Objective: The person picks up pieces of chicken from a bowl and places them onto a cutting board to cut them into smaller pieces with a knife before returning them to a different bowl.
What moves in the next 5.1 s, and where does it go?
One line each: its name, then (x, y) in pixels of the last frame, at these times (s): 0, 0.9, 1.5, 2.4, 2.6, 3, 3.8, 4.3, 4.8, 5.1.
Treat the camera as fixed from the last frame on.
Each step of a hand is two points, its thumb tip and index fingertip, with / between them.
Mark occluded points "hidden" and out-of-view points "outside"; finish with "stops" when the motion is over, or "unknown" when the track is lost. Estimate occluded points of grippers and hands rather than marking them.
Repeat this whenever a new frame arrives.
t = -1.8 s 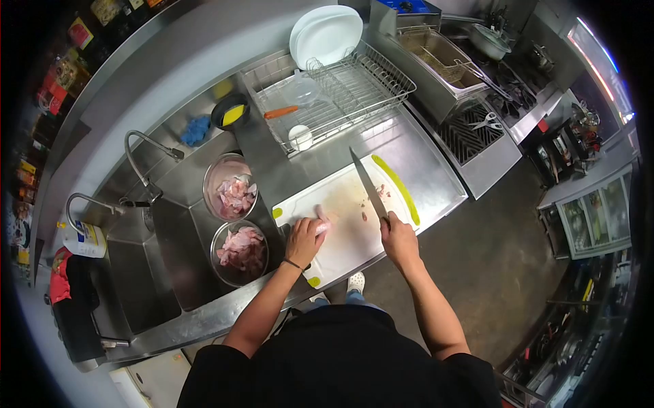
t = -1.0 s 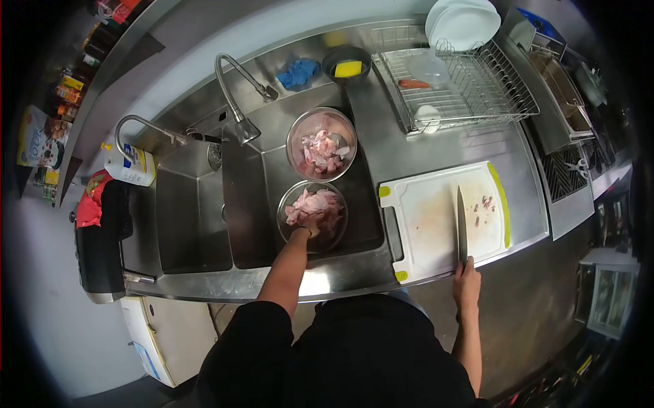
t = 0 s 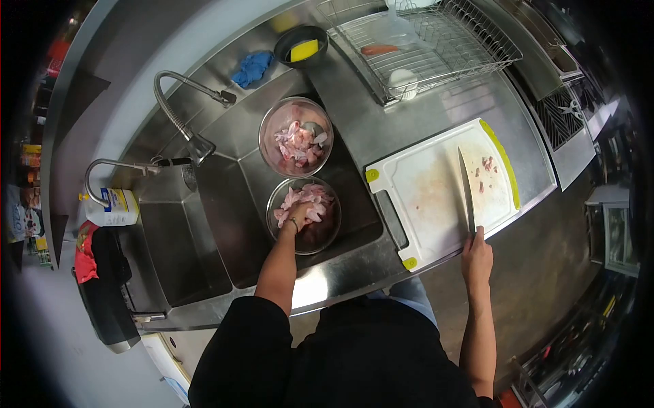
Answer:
large kitchen knife: (469, 198) (463, 196) (484, 209) (483, 209) (483, 208) (484, 207) (486, 205) (517, 198) (513, 205) (490, 204)
raw chicken wing: (312, 210) (309, 188) (439, 184) (438, 176) (433, 177) (432, 184) (436, 187) (434, 182) (438, 183) (430, 187)
left hand: (313, 201)/(313, 198) (300, 182)/(301, 186) (435, 194)/(442, 180) (444, 195)/(450, 181) (441, 188)/(443, 183) (436, 187)/(436, 178) (439, 177)/(438, 175) (483, 183)/(484, 164) (441, 176)/(421, 150) (431, 181)/(412, 172)
right hand: (470, 233)/(476, 229) (469, 229)/(474, 225) (489, 240)/(491, 241) (490, 239)/(492, 238) (491, 240)/(493, 239) (492, 238)/(493, 237) (494, 236)/(495, 238) (520, 227)/(519, 230) (516, 233)/(515, 237) (498, 232)/(498, 236)

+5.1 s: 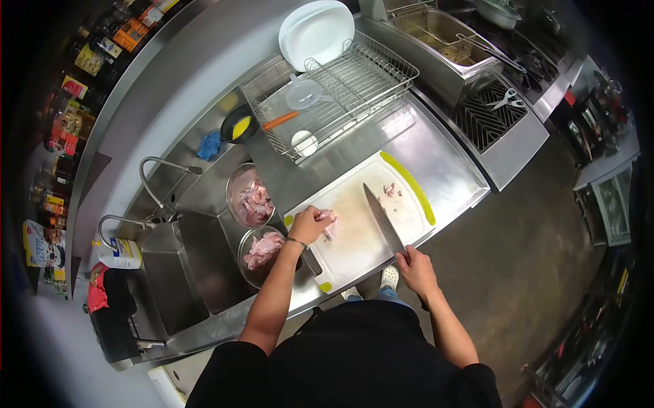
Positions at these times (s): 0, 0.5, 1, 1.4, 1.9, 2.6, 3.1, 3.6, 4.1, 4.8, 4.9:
large kitchen knife: (386, 226) (366, 243) (379, 241) (360, 249) (341, 237) (328, 229) (321, 223) (326, 223) (324, 217) (345, 230) (347, 233)
raw chicken wing: (328, 222) (329, 224) (334, 219) (328, 226) (329, 237) (314, 234) (311, 230) (313, 225) (310, 208) stops
raw chicken drumette: hidden hidden hidden hidden hidden hidden hidden hidden (324, 232) (244, 205) hidden
left hand: (332, 217)/(319, 213) (338, 233)/(323, 227) (345, 225)/(338, 216) (336, 232)/(330, 220) (326, 241)/(328, 233) (325, 239)/(320, 232) (325, 237)/(321, 230) (328, 235)/(324, 229) (332, 231)/(327, 227) (231, 200)/(239, 196) (238, 198)/(239, 198)
right hand: (399, 251)/(404, 254) (382, 263)/(389, 264) (394, 265)/(398, 265) (379, 270)/(384, 272) (356, 259)/(363, 257) (352, 252)/(354, 249) (339, 237)/(340, 233) (349, 243)/(351, 239) (335, 224)/(341, 221) (362, 251)/(371, 248) (363, 256)/(372, 252)

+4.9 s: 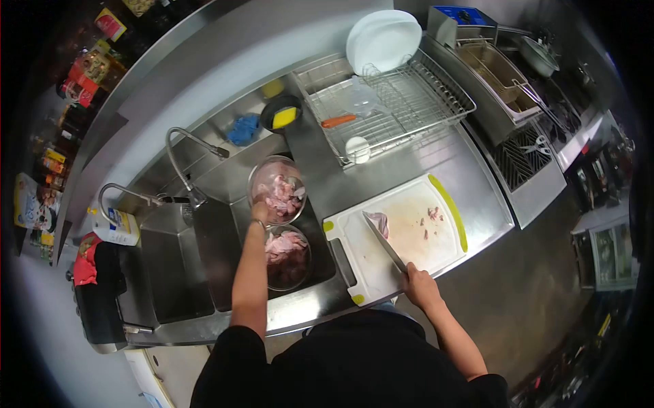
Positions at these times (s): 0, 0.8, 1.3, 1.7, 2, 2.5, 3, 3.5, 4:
large kitchen knife: (388, 248) (433, 270) (430, 263) (426, 262) (413, 238) (408, 233) (400, 231) (412, 245) (422, 245)
raw chicken wing: (380, 223) (388, 224) (399, 232) (392, 230) (393, 231) (389, 229) (388, 233) (385, 235) (395, 228)
left hand: (266, 191)/(265, 191) (383, 224)/(380, 215) (393, 229)/(388, 225) (382, 226)/(374, 218) (383, 227)/(378, 221) (380, 227)/(378, 222) (381, 232)/(378, 229) (378, 232)/(372, 223) (378, 231)/(386, 224)
right hand: (402, 273)/(410, 270) (446, 295)/(449, 296) (441, 286)/(444, 286) (438, 285)/(440, 284) (423, 266)/(428, 265) (419, 258)/(422, 258) (412, 254)/(414, 250) (421, 268)/(424, 270) (431, 271)/(434, 272)

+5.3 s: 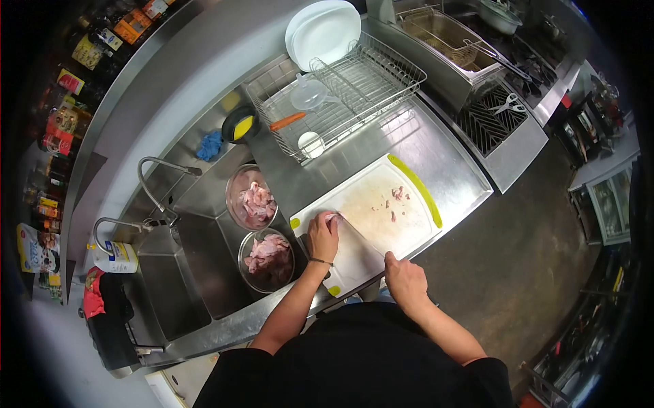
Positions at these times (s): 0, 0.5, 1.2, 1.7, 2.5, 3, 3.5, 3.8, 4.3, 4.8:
large kitchen knife: (367, 243) (371, 243) (366, 246) (378, 243) (370, 234) (378, 240) (374, 249) stops
raw chicken wing: (331, 218) (342, 220) (343, 223) (347, 214) (350, 219) (335, 222) (335, 228) (338, 232) (347, 231) (341, 233)
left hand: (336, 216)/(330, 211) (346, 219)/(340, 213) (345, 225)/(342, 222) (349, 208)/(344, 207) (348, 210)/(347, 207) (334, 211)/(330, 208) (342, 229)/(336, 220) (339, 226)/(336, 223) (349, 226)/(345, 223) (346, 234)/(345, 224)
right hand: (393, 265)/(393, 262) (394, 268)/(394, 264) (389, 269)/(392, 268) (402, 272)/(402, 268) (392, 258)/(393, 257) (396, 264)/(402, 259) (395, 271)/(401, 268) (390, 276)/(397, 273) (401, 276)/(403, 272) (401, 275)/(401, 271)

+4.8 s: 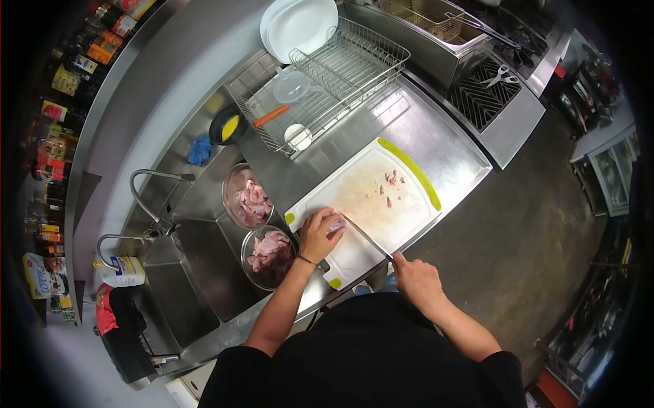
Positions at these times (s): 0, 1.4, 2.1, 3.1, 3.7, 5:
large kitchen knife: (372, 242) (343, 217) (345, 213) (357, 230) (385, 203) (372, 218)
raw chicken wing: (336, 224) (337, 220) (336, 221) (307, 217) (278, 239) (326, 213)
left hand: (341, 226)/(339, 215) (339, 223)/(339, 220) (339, 224)/(339, 220) (312, 218)/(312, 213) (275, 229)/(276, 224) (325, 208)/(328, 209)
right hand: (400, 264)/(401, 259) (366, 243)/(365, 237) (366, 238)/(371, 236) (373, 252)/(380, 249) (387, 224)/(392, 224) (382, 241)/(389, 242)

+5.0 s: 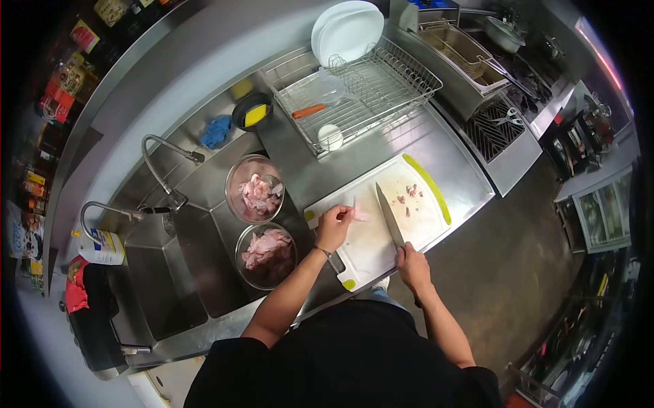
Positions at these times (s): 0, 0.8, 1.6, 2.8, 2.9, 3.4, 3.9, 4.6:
large kitchen knife: (392, 224) (379, 232) (442, 227) (402, 231) (401, 230) (406, 229) (406, 231) (401, 234)
raw chicken wing: hidden hidden hidden hidden hidden (274, 240) (284, 217) (376, 213)
left hand: (352, 208)/(352, 210) (309, 200)/(309, 202) (388, 204)/(389, 192) (277, 256)/(270, 244) (279, 252)/(269, 239) (277, 241)/(265, 235) (281, 215)/(283, 206) (371, 214)/(378, 204)
right hand: (401, 246)/(405, 248) (393, 254)/(397, 256) (445, 249)/(444, 255) (406, 250)/(410, 252) (405, 249)/(410, 250) (407, 250)/(411, 251) (407, 249)/(413, 251) (411, 257)/(416, 260)

